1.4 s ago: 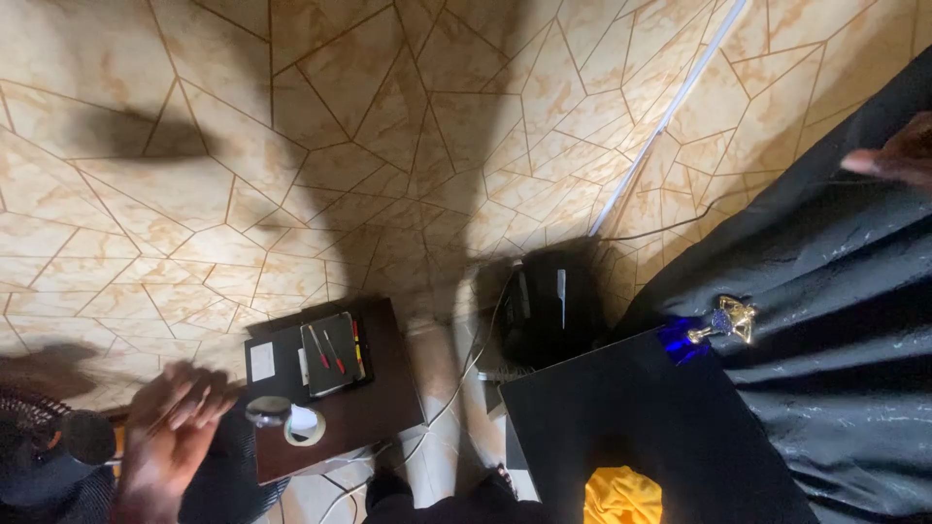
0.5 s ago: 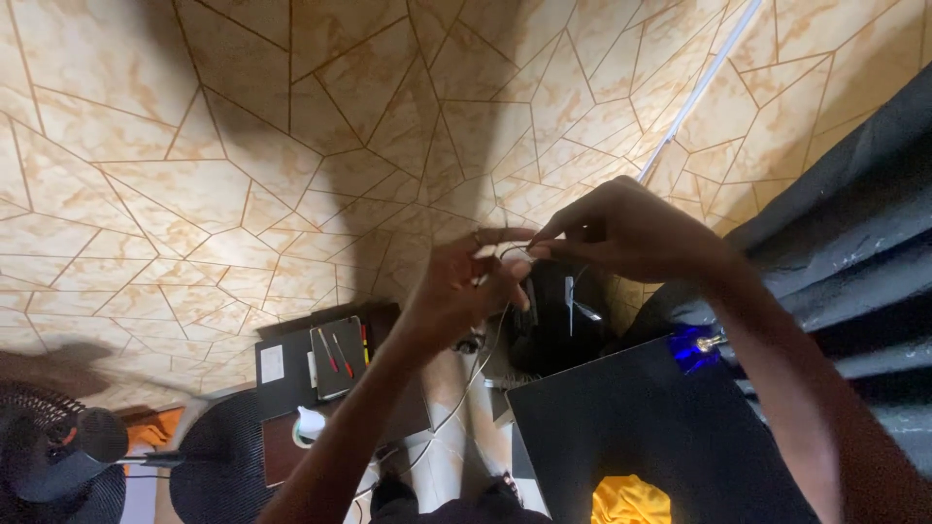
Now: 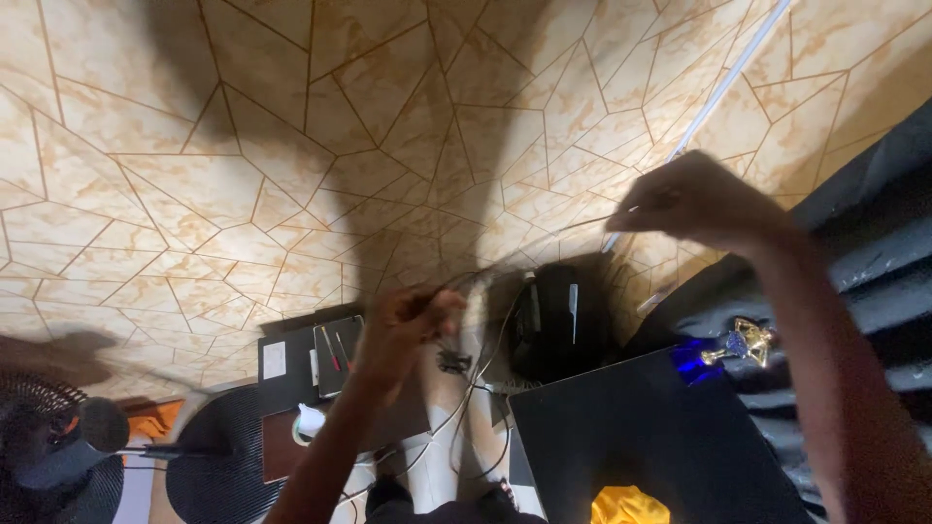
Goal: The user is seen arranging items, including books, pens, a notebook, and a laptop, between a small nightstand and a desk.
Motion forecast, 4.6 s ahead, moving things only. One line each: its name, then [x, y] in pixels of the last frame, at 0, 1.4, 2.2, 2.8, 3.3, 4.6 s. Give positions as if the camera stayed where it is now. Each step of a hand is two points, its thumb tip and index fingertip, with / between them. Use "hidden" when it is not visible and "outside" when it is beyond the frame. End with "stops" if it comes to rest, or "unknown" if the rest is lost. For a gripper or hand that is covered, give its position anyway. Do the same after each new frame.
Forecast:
black and silver wired mouse: [454, 361] hidden hidden [463, 382] hidden hidden
left hand: [450, 303]/[460, 309] [510, 288]/[513, 287] [454, 293]/[468, 306] [463, 282]/[472, 283] [465, 297]/[474, 295] [419, 269]/[442, 281]
right hand: [615, 234]/[618, 229] [496, 258]/[456, 225] [509, 244]/[498, 285] [503, 188]/[514, 254] [536, 155]/[523, 171] [519, 213]/[514, 217]

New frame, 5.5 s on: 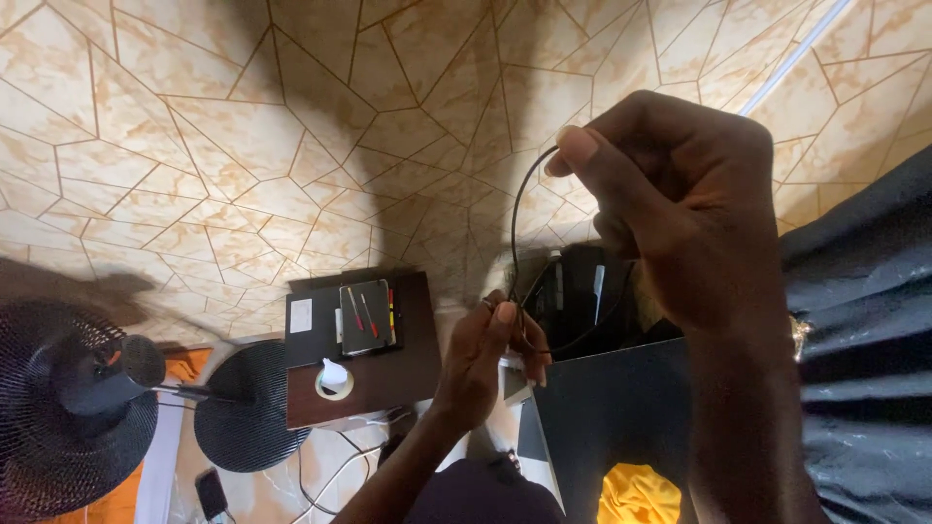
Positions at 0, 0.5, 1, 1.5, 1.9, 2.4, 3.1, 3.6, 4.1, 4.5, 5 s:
black and silver wired mouse: hidden hidden hidden hidden [493, 429] [503, 396] [527, 393] [515, 397] [502, 389] [531, 381] [522, 384]
left hand: [504, 310]/[534, 343] [491, 330]/[524, 342] [518, 368]/[525, 389] [453, 289]/[506, 320] [454, 221]/[552, 246] [580, 118]/[599, 128] [563, 219]/[543, 271] [594, 71]/[649, 34] [583, 140]/[615, 145] [556, 175]/[561, 202] [549, 139]/[601, 184]
right hand: [575, 142]/[571, 173] [628, 111]/[619, 144] [659, 58]/[636, 97] [655, 160]/[631, 183] [595, 205]/[573, 223] [550, 250]/[539, 253] [595, 219]/[599, 218] [563, 245]/[536, 227] [563, 243]/[550, 219] [578, 215]/[569, 197] [566, 226]/[544, 263]

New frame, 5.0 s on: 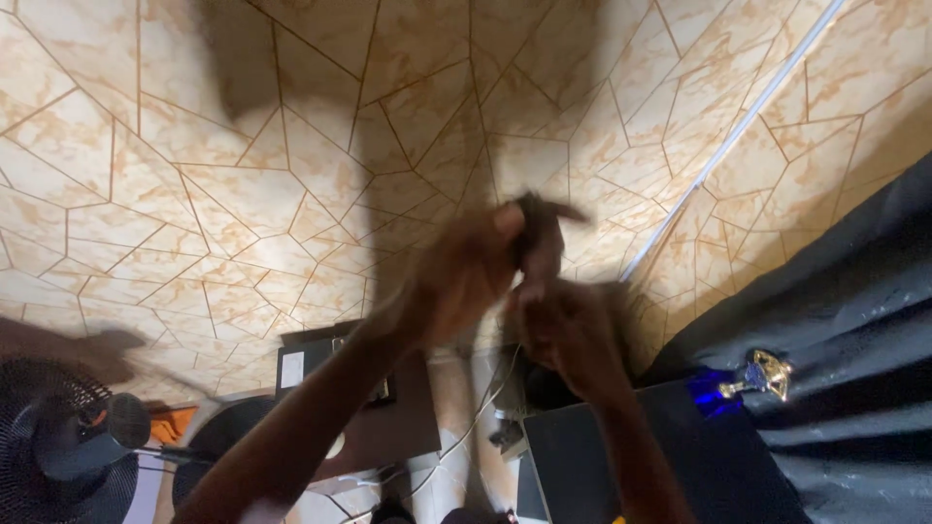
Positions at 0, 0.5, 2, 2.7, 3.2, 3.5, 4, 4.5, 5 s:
black and silver wired mouse: [502, 438] [460, 442] [509, 446] [479, 410] [592, 389] [534, 355] [562, 372] [565, 305] [533, 340]
left hand: [514, 215]/[563, 250] [497, 198]/[523, 183] [469, 254]/[461, 297] [505, 212]/[544, 161] [518, 274]/[527, 288] [554, 248]/[570, 246] [496, 185]/[504, 187] [508, 265]/[522, 278] [474, 219]/[493, 237]
right hand: [540, 283]/[522, 317] [513, 304]/[495, 304] [538, 260]/[525, 255] [530, 302]/[509, 288] [557, 233]/[561, 226] [571, 234]/[538, 235] [523, 288]/[509, 266] [558, 227]/[549, 240] [495, 345]/[502, 333]

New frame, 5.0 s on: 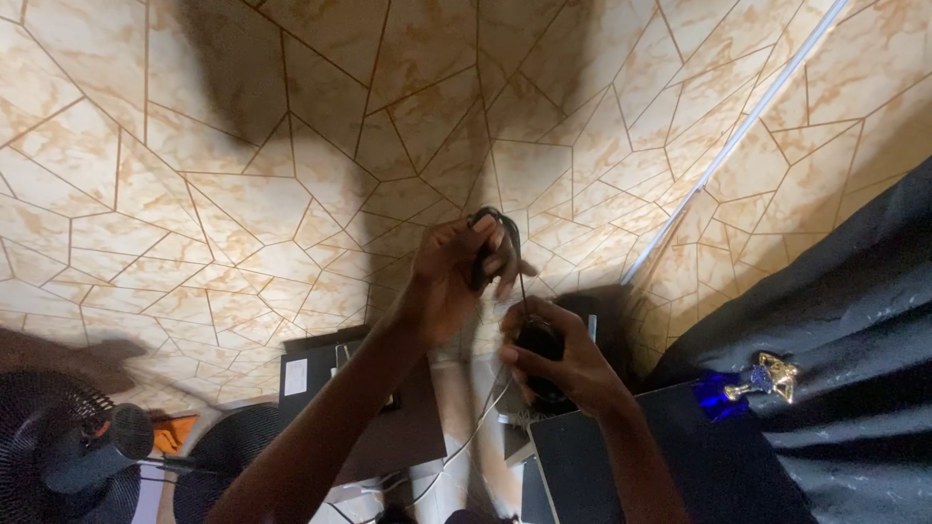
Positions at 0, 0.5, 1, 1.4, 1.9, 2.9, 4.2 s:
black and silver wired mouse: [540, 349] [544, 331] [539, 334] [540, 347] [542, 353] [607, 380] outside
left hand: [481, 230]/[499, 247] [507, 257]/[495, 288] [502, 272]/[519, 302] [518, 301]/[527, 313] [504, 301]/[525, 313] [582, 336]/[595, 318] outside
right hand: [502, 354]/[509, 343] [561, 288]/[530, 248] [544, 282]/[530, 275] [535, 298]/[528, 288] [531, 306]/[515, 303] [603, 350]/[616, 328] outside

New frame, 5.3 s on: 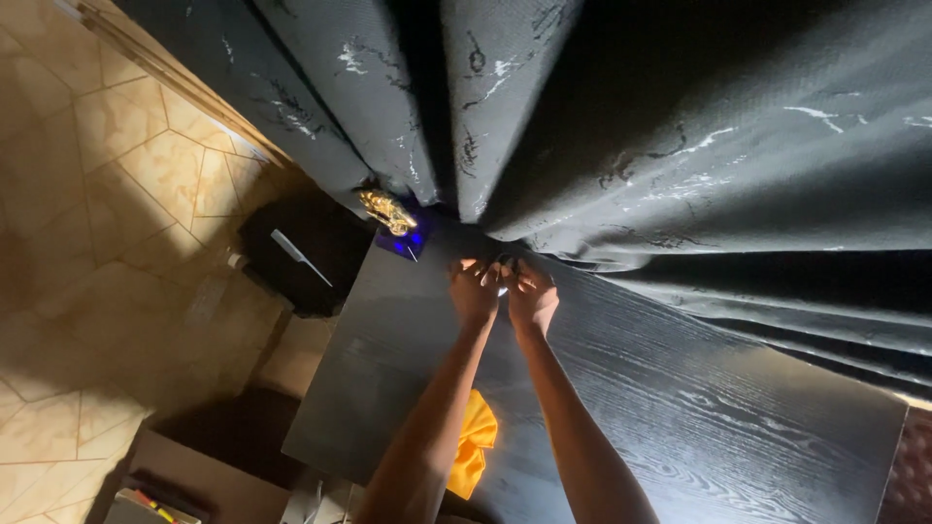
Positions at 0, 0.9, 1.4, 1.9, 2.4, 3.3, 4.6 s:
black and silver wired mouse: [502, 279] [501, 278] [466, 309] stops
left hand: [495, 264]/[486, 264] [483, 275]/[479, 271] [336, 324]/[341, 320] outside outside outside outside
right hand: [505, 268]/[520, 262] [518, 274]/[524, 265] [391, 297]/[400, 302] outside outside outside/[176, 517] outside

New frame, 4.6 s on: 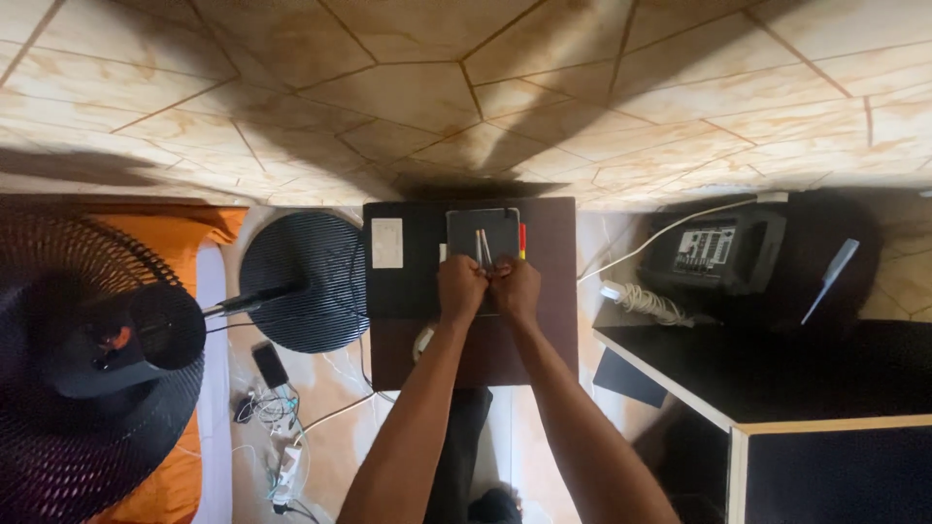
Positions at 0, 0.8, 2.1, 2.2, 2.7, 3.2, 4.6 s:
pen with red cap: [486, 253] [537, 322] [443, 297] [441, 297] [480, 372] outside outside
gray pen with red tip: [478, 250] [533, 308] [434, 296] [433, 296] [421, 347] stops
left hand: [480, 272]/[475, 278] [536, 314]/[535, 317] [420, 299]/[419, 299] [419, 298]/[417, 299] [491, 331]/[495, 336] outside outside
right hand: [492, 270]/[496, 270] [526, 335]/[539, 324] [444, 312]/[453, 313] [446, 310]/[456, 310] [487, 365]/[482, 356] outside outside

